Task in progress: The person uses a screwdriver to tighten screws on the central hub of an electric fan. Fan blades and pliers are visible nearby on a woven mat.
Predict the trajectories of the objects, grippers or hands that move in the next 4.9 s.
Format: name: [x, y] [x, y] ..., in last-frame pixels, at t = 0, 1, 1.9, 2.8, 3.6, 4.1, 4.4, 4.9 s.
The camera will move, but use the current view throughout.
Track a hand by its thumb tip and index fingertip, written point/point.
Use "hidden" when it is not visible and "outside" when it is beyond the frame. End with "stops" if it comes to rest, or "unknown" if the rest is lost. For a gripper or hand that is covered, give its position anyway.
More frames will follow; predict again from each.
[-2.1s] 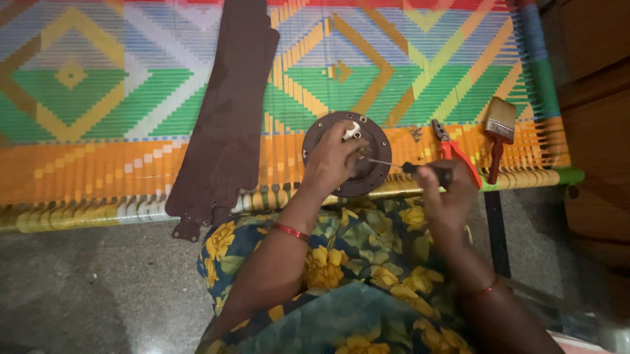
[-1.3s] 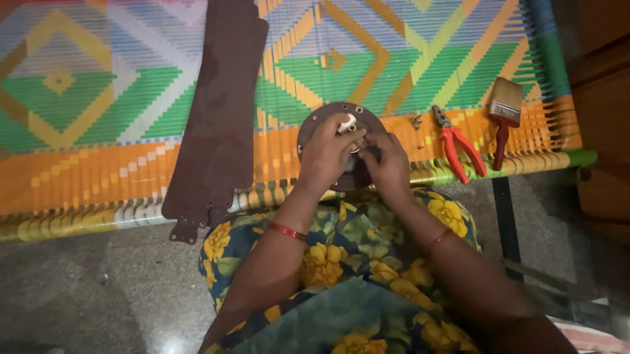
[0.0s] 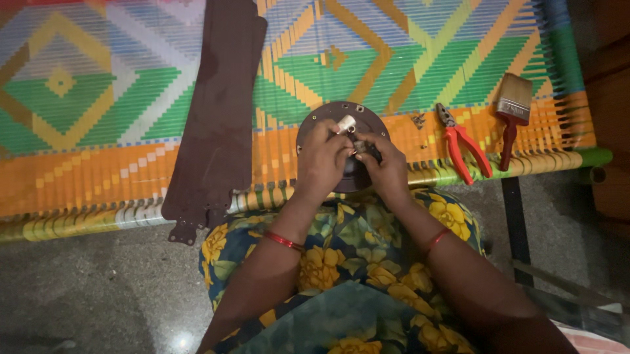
right hand: [360, 155]/[362, 136] [359, 155]/[360, 136] [358, 156]/[366, 135] [360, 152]/[364, 149] [361, 155]/[357, 130] stops

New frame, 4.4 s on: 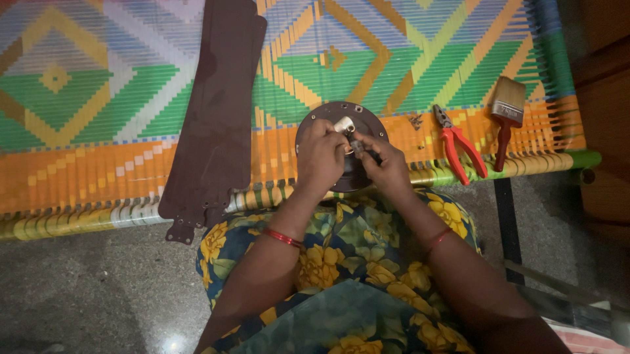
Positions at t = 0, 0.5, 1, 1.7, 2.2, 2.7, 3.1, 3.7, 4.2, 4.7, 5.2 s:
left hand: [344, 145]/[345, 145] [345, 145]/[344, 143] [345, 147]/[345, 144] [345, 148]/[345, 146] [343, 147]/[344, 145] [341, 148]/[344, 147] [341, 148]/[343, 147] [342, 149]/[343, 147] [344, 146]/[342, 144] [342, 146]/[342, 144] [328, 151]/[339, 137]

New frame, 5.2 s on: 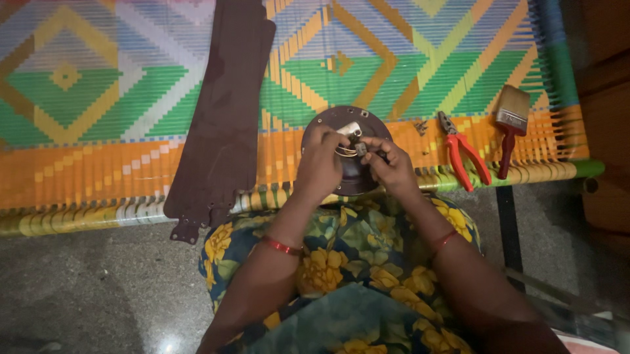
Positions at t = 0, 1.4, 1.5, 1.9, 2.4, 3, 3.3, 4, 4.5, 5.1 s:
black-handled screwdriver: [382, 155] [382, 155] [382, 155] [382, 155] [382, 155] [381, 154] [389, 162] [392, 164] [385, 164] [382, 162]
left hand: [334, 155]/[345, 141] [345, 154]/[349, 149] stops
right hand: [370, 155]/[363, 140] [369, 155]/[365, 141] [369, 155]/[365, 141] [369, 155]/[365, 140] [370, 156]/[365, 142] [369, 155]/[366, 140] [374, 161]/[374, 150] [377, 161]/[375, 155] [370, 160]/[373, 155] [364, 159]/[367, 156]

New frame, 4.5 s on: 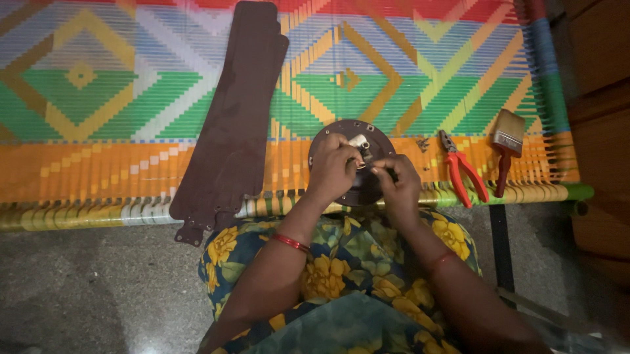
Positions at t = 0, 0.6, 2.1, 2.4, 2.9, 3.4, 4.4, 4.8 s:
black-handled screwdriver: [391, 174] [387, 172] [380, 178] [377, 181] [376, 178] [374, 178] [378, 182] [378, 183]
left hand: [354, 162]/[358, 161] [353, 163]/[357, 160] [355, 162]/[358, 159] [356, 162]/[358, 161] [358, 159]/[360, 159] [355, 158]/[358, 157] [364, 175]/[367, 149] [362, 168]/[365, 148]
right hand: [376, 169]/[379, 165] [370, 169]/[373, 166] [368, 165]/[376, 154] stops

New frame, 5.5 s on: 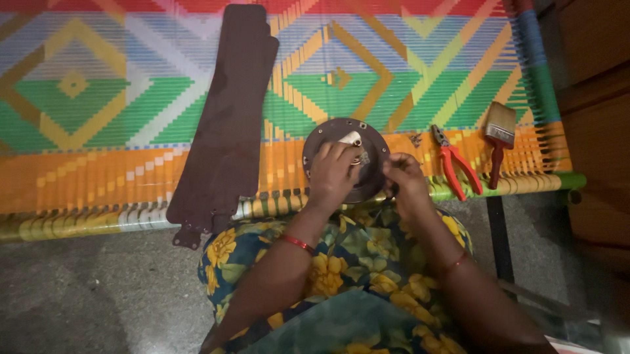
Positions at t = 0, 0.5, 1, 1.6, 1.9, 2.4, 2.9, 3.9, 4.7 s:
black-handled screwdriver: [392, 185] [385, 194] [389, 177] [383, 174] [382, 174] [400, 180] [402, 187] [396, 183] [396, 182]
right hand: [387, 169]/[393, 159] [376, 204]/[373, 193] [383, 184]/[383, 170] [377, 184]/[375, 171] [375, 184]/[375, 171] [400, 189]/[405, 176] [407, 193]/[410, 184] [404, 191]/[401, 191] [402, 190]/[398, 190]

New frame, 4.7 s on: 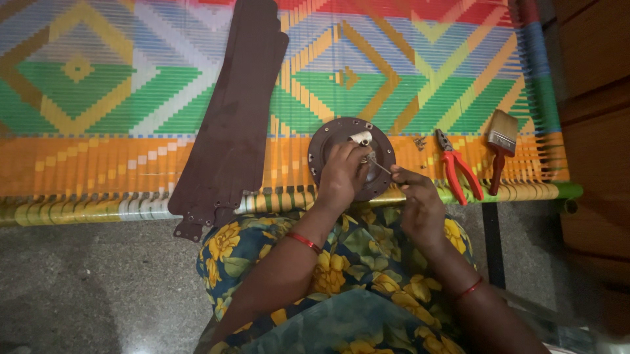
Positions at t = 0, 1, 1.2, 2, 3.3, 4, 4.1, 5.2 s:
black-handled screwdriver: [402, 180] [390, 178] [391, 174] [395, 164] [390, 169] [390, 168] [391, 168] [403, 175]
right hand: [407, 188]/[404, 188] [384, 183]/[387, 173] [387, 179]/[390, 165] [392, 172]/[392, 148] [387, 172]/[383, 154] [380, 175]/[399, 162] [380, 174]/[400, 162] [398, 188]/[427, 177]

